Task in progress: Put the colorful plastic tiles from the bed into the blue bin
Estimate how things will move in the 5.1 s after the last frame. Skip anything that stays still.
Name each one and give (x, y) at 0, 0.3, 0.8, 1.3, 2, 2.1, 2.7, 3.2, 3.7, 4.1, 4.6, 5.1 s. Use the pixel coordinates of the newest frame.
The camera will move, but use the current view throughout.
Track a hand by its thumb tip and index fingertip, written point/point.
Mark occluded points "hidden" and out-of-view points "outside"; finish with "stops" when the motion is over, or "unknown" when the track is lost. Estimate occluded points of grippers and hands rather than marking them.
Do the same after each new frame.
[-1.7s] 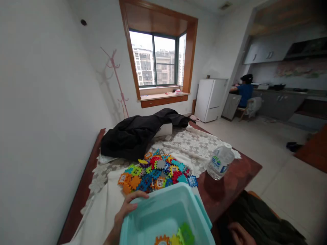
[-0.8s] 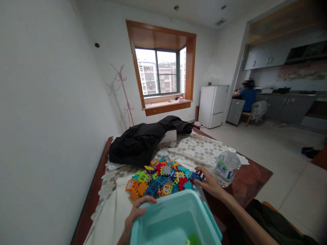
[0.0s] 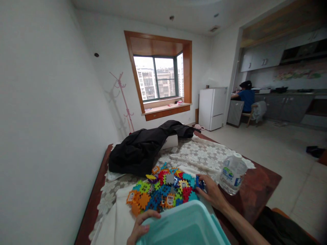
light blue plastic bin: (181, 235) (183, 243) (184, 242) (185, 244) (185, 243) (185, 241) (185, 240) (187, 243) (187, 244) (186, 244) (182, 242) (178, 231)
bunch of royal blue, turquoise and gray tiles: (201, 183) (195, 182) (197, 184) (198, 185) (192, 178) (192, 178) (174, 180) (172, 179) (174, 177) (172, 180) (173, 178) (177, 218)
right hand: (198, 187)/(197, 182) (193, 184)/(192, 178) (194, 189)/(194, 184) (196, 189)/(196, 184) (187, 181)/(187, 176) (188, 182)/(189, 177) (171, 184)/(173, 179) (171, 184)/(172, 180) (174, 182)/(174, 178) (171, 185)/(173, 182) (173, 182)/(176, 178) (202, 205)/(187, 208)

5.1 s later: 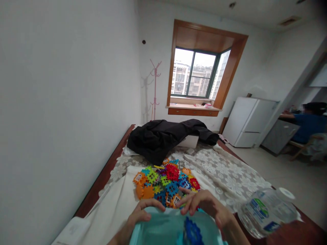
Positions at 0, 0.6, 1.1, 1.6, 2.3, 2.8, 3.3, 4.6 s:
light blue plastic bin: (176, 236) outside outside outside outside outside outside outside
bunch of royal blue, turquoise and gray tiles: (191, 233) outside stops
bunch of dark blue tiles: (166, 193) (166, 193) (180, 200) (180, 199) (162, 199) (170, 202) (179, 193) (187, 186)
left hand: (149, 217)/(158, 209) (149, 218)/(158, 209) (149, 219)/(159, 209) (150, 220)/(159, 211) (153, 230)/(165, 221) (152, 230)/(164, 220) (152, 229)/(162, 219) (152, 225)/(160, 216)
right hand: (217, 229)/(195, 219) (172, 201)/(172, 195) (176, 215)/(178, 199) (179, 206)/(176, 198) (167, 210)/(161, 205) (171, 211)/(168, 201) (178, 191)/(177, 188) (190, 191)/(184, 181)

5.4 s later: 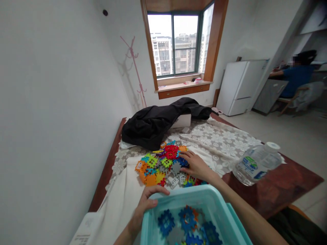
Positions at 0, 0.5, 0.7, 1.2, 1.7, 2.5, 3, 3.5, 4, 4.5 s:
bunch of blue, red and yellow tiles: (183, 161) (188, 154) (189, 155) (192, 216) (183, 237) stops
bunch of multicolored tiles: hidden hidden hidden (182, 159) (181, 156) (183, 157) (191, 152) (192, 156) (188, 155) (185, 232)
right hand: (182, 170)/(178, 157) (189, 155)/(184, 148) (190, 154)/(185, 148) (203, 179)/(178, 171) (178, 172)/(177, 156) (182, 163)/(177, 157) (187, 152)/(188, 145) (189, 153)/(189, 149) (190, 147)/(189, 149) (210, 157)/(181, 161)

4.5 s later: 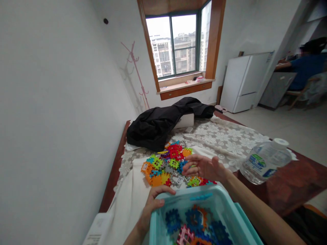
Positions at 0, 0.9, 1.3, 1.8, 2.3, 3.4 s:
light blue plastic bin: (200, 224) (202, 225) (202, 226) (202, 237) (202, 241) (203, 241)
bunch of blue and lime green tiles: (183, 167) (187, 166) (183, 174) (185, 176) (184, 174) (182, 171)
right hand: (215, 156)/(186, 161) (183, 167)/(182, 165) (182, 182)/(175, 168) (182, 177)/(177, 168) (180, 178)/(177, 167) (186, 174)/(178, 171)

